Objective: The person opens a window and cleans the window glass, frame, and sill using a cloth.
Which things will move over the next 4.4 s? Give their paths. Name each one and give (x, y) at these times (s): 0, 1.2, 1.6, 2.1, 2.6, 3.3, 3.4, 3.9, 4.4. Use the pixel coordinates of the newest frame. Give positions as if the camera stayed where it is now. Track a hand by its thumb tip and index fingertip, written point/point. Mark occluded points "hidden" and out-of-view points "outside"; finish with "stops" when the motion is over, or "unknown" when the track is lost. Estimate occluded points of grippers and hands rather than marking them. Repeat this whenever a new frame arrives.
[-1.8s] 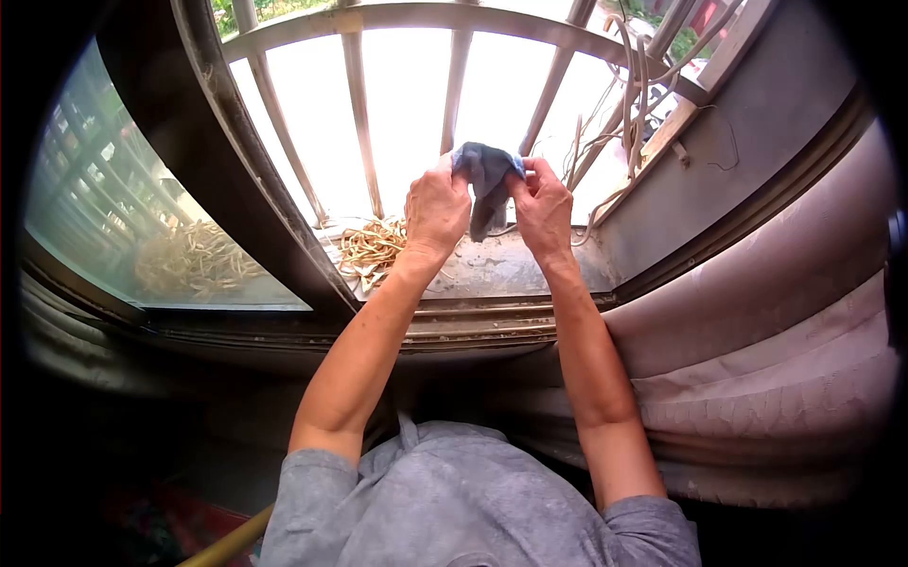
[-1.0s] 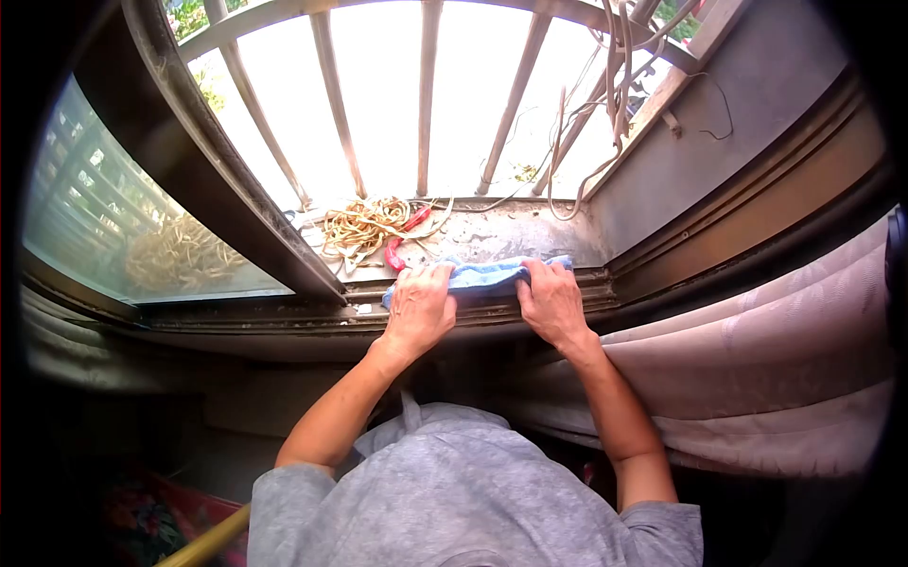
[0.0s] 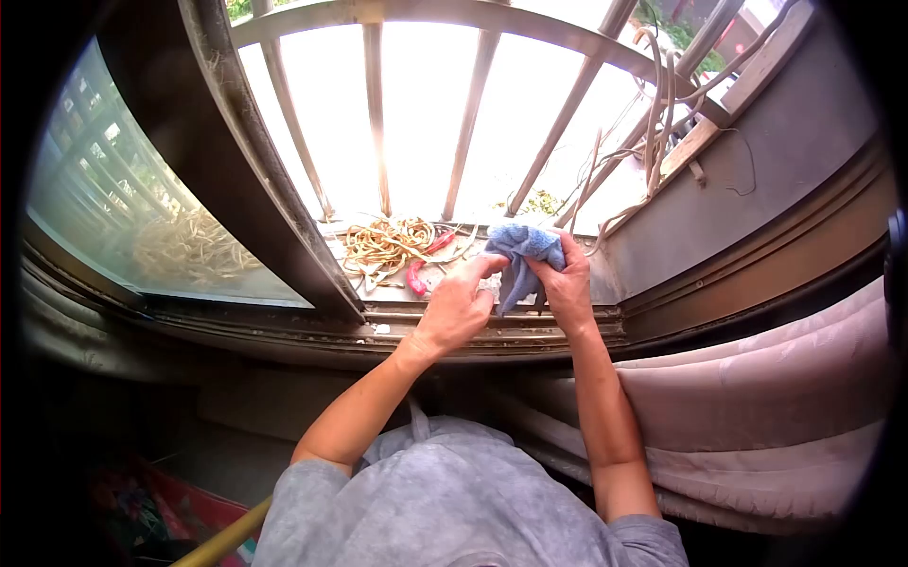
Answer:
blue cleaning cloth: (522, 255) (497, 233) (551, 250) (511, 235) (489, 306) (494, 300) (478, 304) (455, 313) (427, 398)
sliding glass window pane: (149, 191) (149, 191) (149, 191) (149, 191) (149, 191) (149, 191) (149, 191) (149, 191) (112, 213)
left hand: (483, 288)/(500, 259) (418, 238)/(416, 228) (414, 252)/(412, 234) (450, 275)/(445, 246) (398, 306)/(407, 315) (464, 336)/(463, 324) (444, 333)/(440, 324) (344, 352)/(310, 336) (335, 346)/(305, 296)
right hand: (525, 255)/(530, 235) (511, 238)/(502, 221) (566, 255)/(557, 239) (520, 248)/(521, 232) (553, 287)/(542, 282) (480, 318)/(483, 297) (466, 321)/(467, 298) (465, 330)/(456, 311) (432, 404)/(418, 403)

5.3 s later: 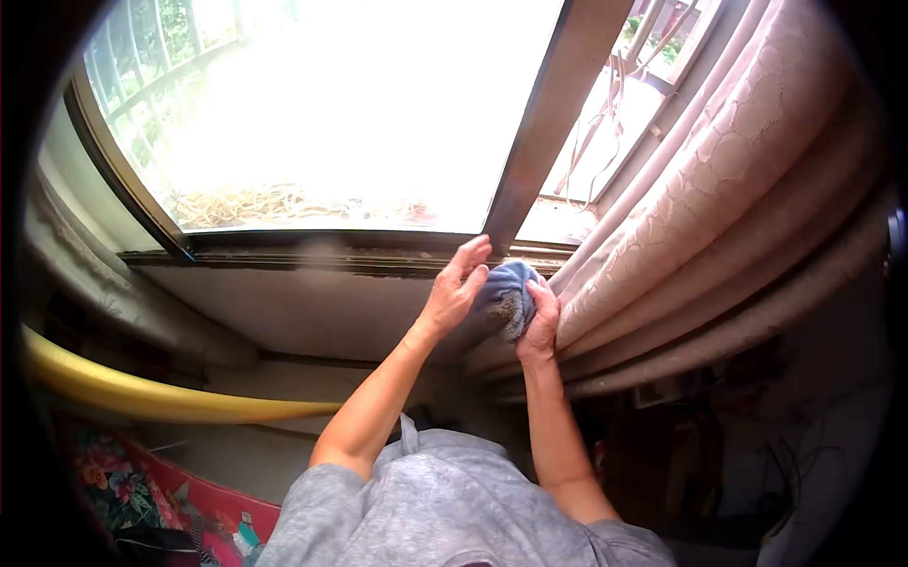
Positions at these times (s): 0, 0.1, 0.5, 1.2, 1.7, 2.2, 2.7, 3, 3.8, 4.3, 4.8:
blue cleaning cloth: (511, 292) (530, 287) (517, 266) (414, 255) (446, 247) (479, 251) (498, 251) (498, 252) (503, 250) (554, 244) (603, 205)
sliding glass window pane: (333, 106) (355, 94) stops
left hand: (484, 270)/(485, 237) (504, 296)/(505, 275) (498, 272)/(501, 265) (388, 279)/(388, 259) (438, 258)/(431, 256) (464, 265)/(457, 256) (492, 249)/(480, 245) (483, 257)/(473, 247) (503, 260)/(491, 247) (542, 262)/(540, 242) (555, 279)/(560, 254)
right hand: (531, 283)/(521, 271) (550, 280)/(547, 265) (530, 275)/(528, 262) (473, 271)/(466, 246) (454, 254)/(462, 248) (489, 259)/(500, 249) (509, 251)/(509, 248) (509, 258)/(517, 254) (517, 248)/(517, 250) (560, 255)/(566, 244) (616, 204)/(617, 209)

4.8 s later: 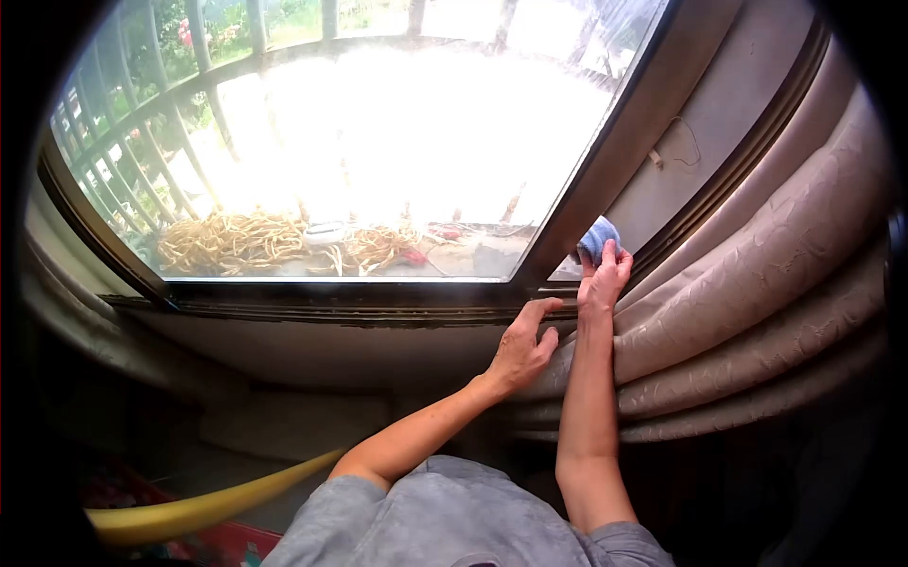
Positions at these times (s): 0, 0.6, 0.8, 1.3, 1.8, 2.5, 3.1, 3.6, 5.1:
blue cleaning cloth: (599, 240) (581, 291) (562, 295) (473, 303) (398, 309) (379, 307) (378, 436) (307, 508) (217, 305)
left hand: (551, 329)/(555, 303) (512, 365)/(520, 350) (471, 342)/(481, 320) (440, 327)/(445, 300) (405, 383)/(391, 357) (387, 467)/(386, 457) (292, 476)/(295, 467) (293, 506)/(299, 498) (201, 301)/(197, 298)
right hand: (614, 239)/(613, 243) (551, 299)/(565, 293) (535, 297)/(544, 297) (457, 312)/(464, 303) (387, 345)/(378, 312) (368, 324)/(358, 315) (402, 408)/(380, 413) (317, 504)/(301, 489) (237, 321)/(243, 301)

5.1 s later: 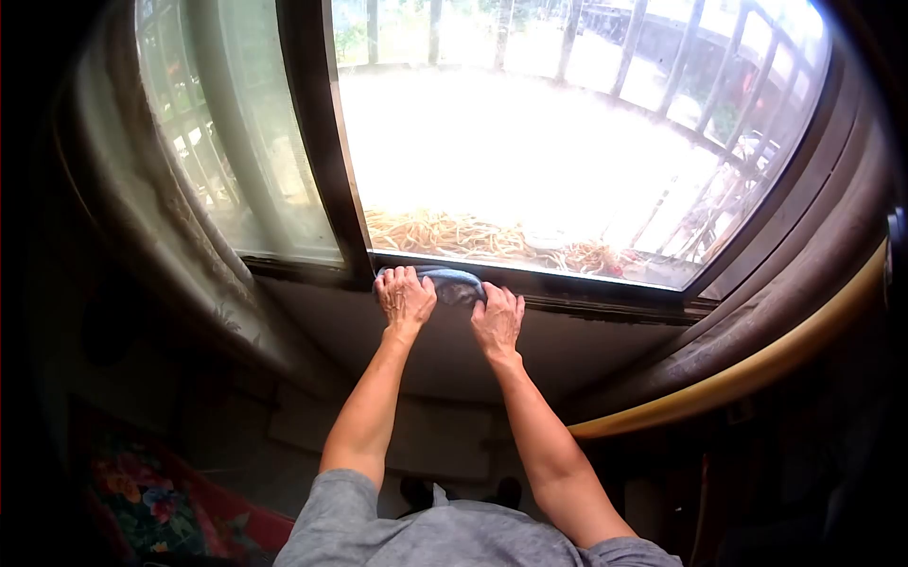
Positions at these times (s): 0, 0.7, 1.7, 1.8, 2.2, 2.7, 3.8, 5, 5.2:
blue cleaning cloth: (448, 285) (514, 298) (548, 311) (550, 311) (543, 309) (534, 306) (661, 314) (641, 308) (651, 308)
sliding glass window pane: (553, 135) (553, 135) (553, 135) (553, 135) (553, 135) (553, 135) (553, 135) (522, 140) (505, 133)
left hand: (425, 279)/(413, 276) (502, 306)/(499, 292) (544, 307)/(536, 295) (537, 305)/(534, 289) (520, 300)/(520, 276) (499, 374)/(503, 354) (631, 374)/(630, 359) (639, 331)/(641, 305) (647, 323)/(652, 295)
right hand: (479, 302)/(486, 284) (506, 345)/(538, 321) (594, 322)/(595, 304) (569, 323)/(563, 293) (535, 315)/(534, 290) (547, 312)/(550, 295) (691, 300)/(693, 291) (653, 296)/(654, 290) (648, 295)/(643, 286)

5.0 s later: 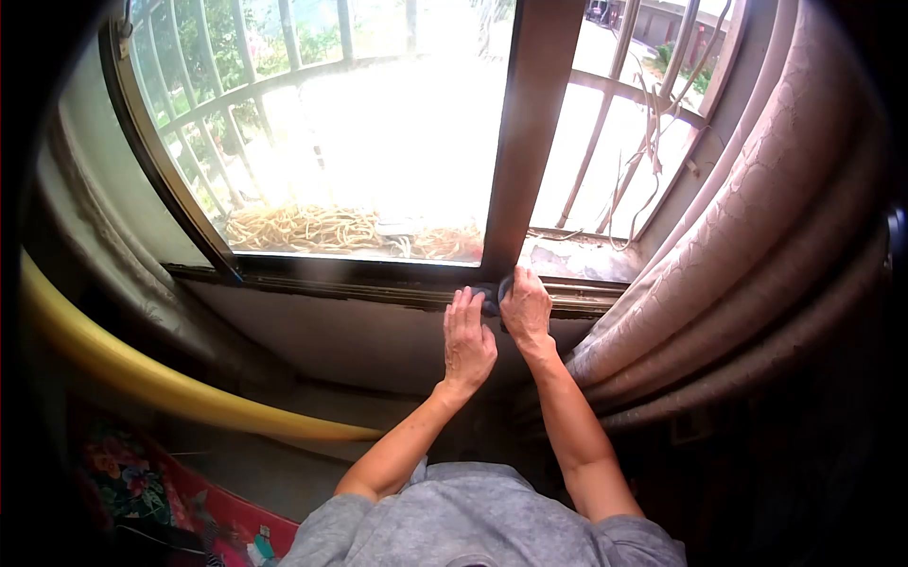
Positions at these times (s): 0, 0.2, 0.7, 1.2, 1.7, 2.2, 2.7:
blue cleaning cloth: (494, 298) (510, 297) (551, 295) (547, 296) (563, 290) (471, 278) (484, 270)
sliding glass window pane: (333, 128) (308, 127) (288, 132) (281, 136) (263, 141) stops
left hand: (481, 326)/(480, 294) (487, 316)/(486, 281) (482, 276)/(467, 255) (471, 282)/(450, 250) (439, 272)/(422, 247) (404, 272)/(406, 256) (438, 269)/(433, 267)
right hand: (511, 282)/(516, 274) (499, 281)/(493, 269) (608, 256)/(598, 258) (592, 254)/(595, 254) (626, 253)/(601, 246) (411, 283)/(417, 273) (450, 283)/(449, 266)

